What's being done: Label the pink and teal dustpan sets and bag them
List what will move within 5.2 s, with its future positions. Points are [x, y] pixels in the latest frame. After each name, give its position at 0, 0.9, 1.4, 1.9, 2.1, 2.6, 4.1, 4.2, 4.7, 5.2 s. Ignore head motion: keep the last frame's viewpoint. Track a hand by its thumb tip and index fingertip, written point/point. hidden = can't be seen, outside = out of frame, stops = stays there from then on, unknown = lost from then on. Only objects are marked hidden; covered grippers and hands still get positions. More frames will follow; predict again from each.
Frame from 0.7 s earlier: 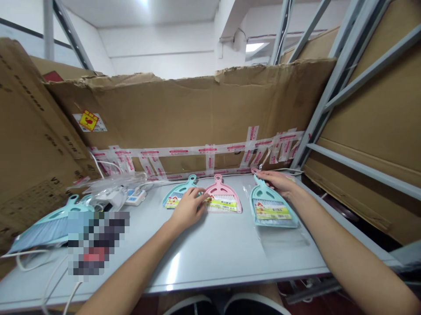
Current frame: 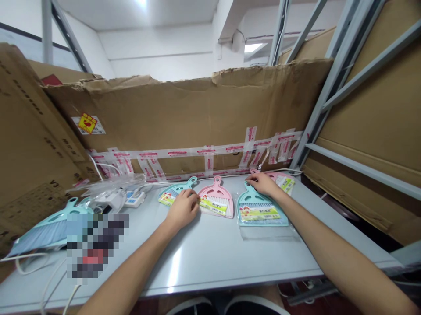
clear plastic bag: hidden hidden [128, 184] [128, 184] [128, 184] [128, 185] [102, 160] [124, 158] [185, 188] [183, 180]
left hand: [196, 202]/[201, 200] [193, 194]/[196, 188] [173, 182]/[173, 179] [171, 180]/[172, 177] [171, 180]/[172, 178] [152, 177]/[155, 178] [167, 179]/[170, 178] [165, 176]/[170, 176] [186, 185]/[186, 180] [180, 181]/[176, 171]
right hand: [246, 181]/[245, 183] [271, 171]/[270, 171] [226, 185]/[223, 180] [218, 214]/[209, 197] [220, 213]/[211, 196] [222, 189]/[219, 184] [138, 162]/[125, 143] [164, 167]/[152, 147] [199, 221]/[187, 217] [223, 183]/[221, 182]

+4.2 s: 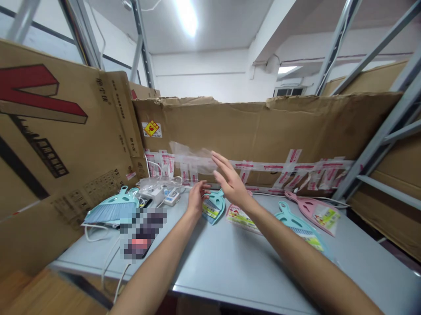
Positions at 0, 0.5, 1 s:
clear plastic bag: [193, 159] [227, 195] [221, 187]
left hand: [203, 180]/[206, 181] [225, 192]/[222, 187] [218, 187]/[212, 177]
right hand: [216, 173]/[210, 153] [236, 231]/[224, 223] [258, 197]/[255, 196]

